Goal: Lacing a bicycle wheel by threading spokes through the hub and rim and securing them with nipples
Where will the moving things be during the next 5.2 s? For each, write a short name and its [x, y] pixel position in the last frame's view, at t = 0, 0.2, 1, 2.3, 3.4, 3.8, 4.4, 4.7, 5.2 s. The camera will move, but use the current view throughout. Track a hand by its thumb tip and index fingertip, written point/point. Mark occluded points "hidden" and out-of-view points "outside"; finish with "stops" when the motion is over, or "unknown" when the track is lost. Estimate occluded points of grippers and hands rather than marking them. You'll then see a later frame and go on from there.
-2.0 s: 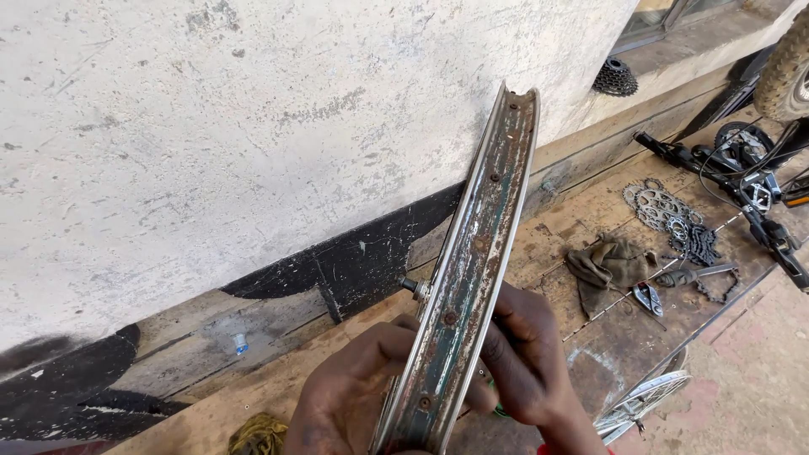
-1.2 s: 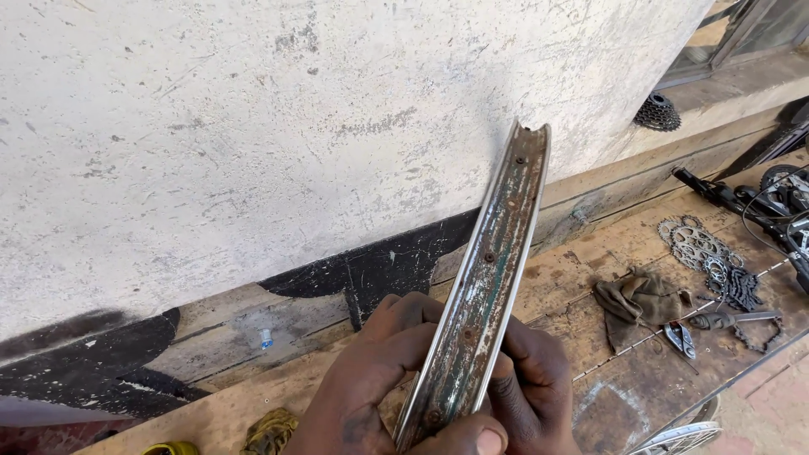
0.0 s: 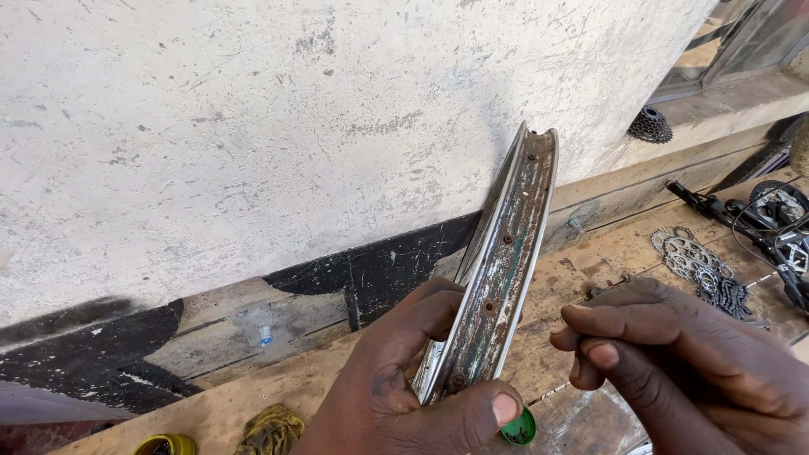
rusty spoked bicycle wheel: [498, 272] [501, 281] [505, 304] [417, 267] [399, 250] stops
small metal spoke wrench: hidden [630, 332] [604, 275] hidden [416, 306] stops
left hand: [516, 391]/[525, 327] [522, 399]/[534, 306] [529, 405]/[530, 336] [384, 274]/[378, 297] [329, 234]/[337, 259] [331, 238]/[338, 262] [333, 235]/[340, 266] stops
right hand: [593, 344]/[566, 317] [547, 307]/[521, 307] [509, 320]/[515, 311] [429, 310]/[422, 293] [366, 279]/[354, 266] [368, 277]/[356, 268] stops

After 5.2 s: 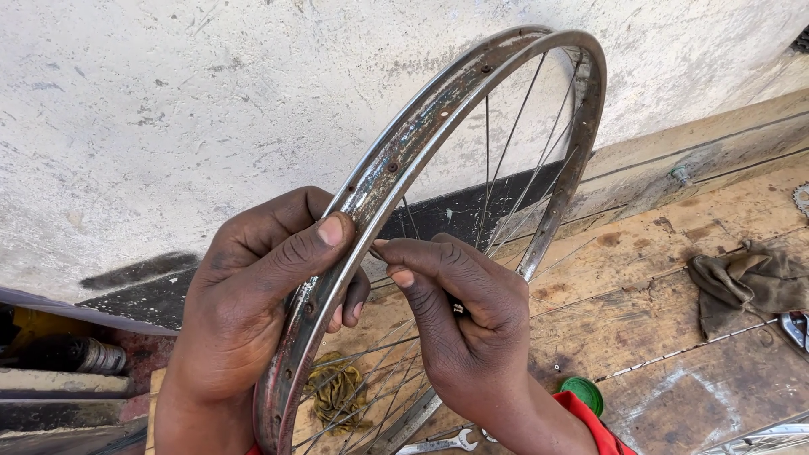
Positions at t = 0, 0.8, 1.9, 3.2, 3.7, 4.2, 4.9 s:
rusty spoked bicycle wheel: [436, 235] [467, 235] [551, 280] [549, 291] [550, 287] [538, 299] [514, 291]
left hand: [340, 218]/[354, 261] [411, 300]/[424, 314] [532, 364]/[537, 354] [535, 384]/[535, 346] [522, 392]/[545, 370] [538, 377]/[553, 373] [521, 360]/[506, 343]
right hand: [400, 270]/[383, 254] [442, 328]/[433, 317] [537, 349]/[521, 289] [532, 348]/[505, 297] [538, 332]/[535, 301] [534, 340]/[499, 298] [525, 346]/[491, 347]

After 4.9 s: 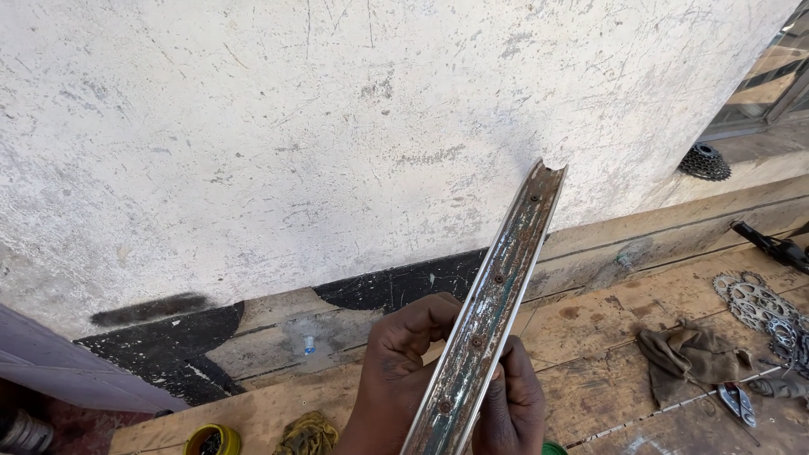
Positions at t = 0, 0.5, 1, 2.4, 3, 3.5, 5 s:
rusty spoked bicycle wheel: [488, 310] [486, 305] [474, 315] [531, 343] [457, 310] [426, 303] [408, 315]
left hand: [493, 346]/[483, 335] [489, 346]/[481, 324] [480, 366]/[482, 321] [590, 290]/[552, 268] [508, 222]/[463, 216] [485, 257]/[463, 229] [429, 364]/[427, 354]
right hand: [497, 356]/[472, 364] [497, 355]/[472, 342] [491, 387]/[483, 362] [528, 378]/[504, 380] [443, 376]/[458, 355] [428, 371]/[445, 354] [468, 377]/[465, 378]

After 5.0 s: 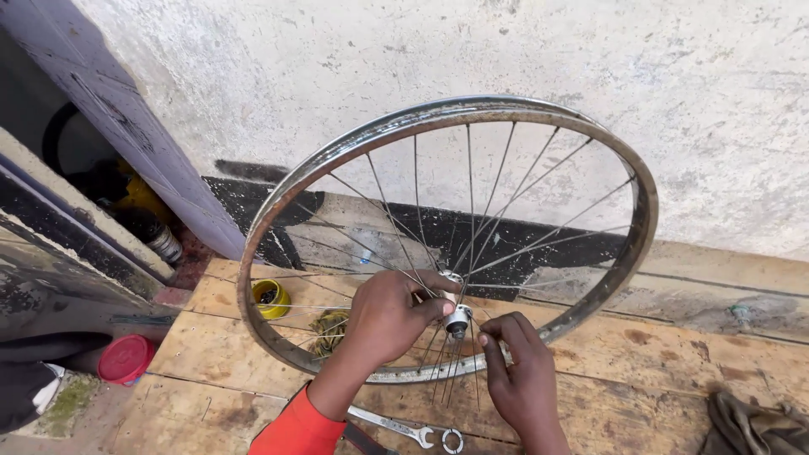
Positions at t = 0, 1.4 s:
thin metal spoke: [475, 360] [568, 288]
left hand: [452, 304]/[454, 296] [462, 314]/[449, 311]
right hand: [487, 335]/[484, 335] [464, 321]/[459, 324]

